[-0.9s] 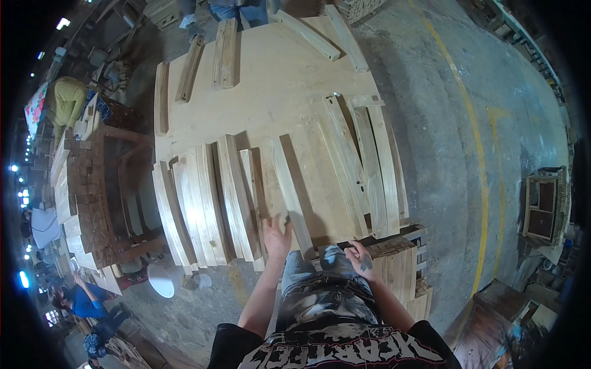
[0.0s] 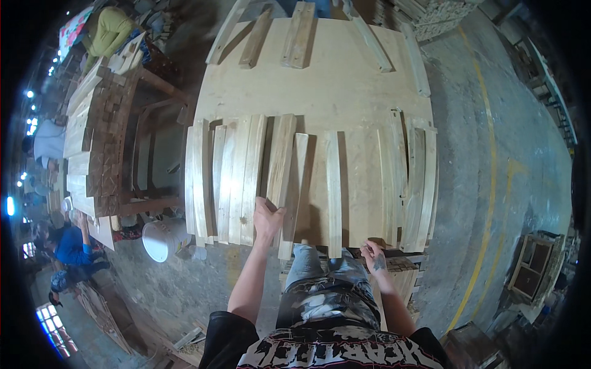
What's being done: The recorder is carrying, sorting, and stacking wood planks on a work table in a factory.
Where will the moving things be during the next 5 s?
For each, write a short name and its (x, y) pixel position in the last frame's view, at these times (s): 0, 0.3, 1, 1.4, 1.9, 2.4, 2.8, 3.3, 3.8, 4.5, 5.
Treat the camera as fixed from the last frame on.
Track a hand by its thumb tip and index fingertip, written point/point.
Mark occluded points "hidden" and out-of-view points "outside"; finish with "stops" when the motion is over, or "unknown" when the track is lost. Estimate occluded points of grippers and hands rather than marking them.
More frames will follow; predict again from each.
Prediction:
light wood plank with brown grain: (280, 173) (257, 167) (216, 169) (213, 174) stops
pale wood plank with a mortise: (201, 180) (201, 180) (201, 180) (202, 175) (187, 173) (258, 183) (281, 231) (231, 158) (225, 176) stops
pale wood plank with dark knots: (190, 181) (190, 181) (190, 181) (190, 181) (190, 181) (190, 181) (190, 181) (190, 181) (192, 173) (196, 169) (213, 179)
left hand: (282, 209)/(268, 206) (260, 212)/(245, 209) (222, 204)/(212, 202) (211, 195)/(197, 194) (185, 190)/(187, 193) (242, 220)/(234, 214) (287, 247)/(288, 228) (244, 186)/(231, 180) (200, 183)/(188, 184) (198, 197)/(188, 195) (211, 224)/(217, 224)
right hand: (361, 248)/(365, 241) (352, 244)/(354, 237) (356, 249)/(362, 241) (364, 259)/(369, 252) (381, 275)/(384, 272) (371, 224)/(378, 210) (327, 258)/(332, 231) (250, 233)/(256, 195) (367, 243)/(382, 226) (352, 261)/(362, 245) (343, 246)/(349, 228)

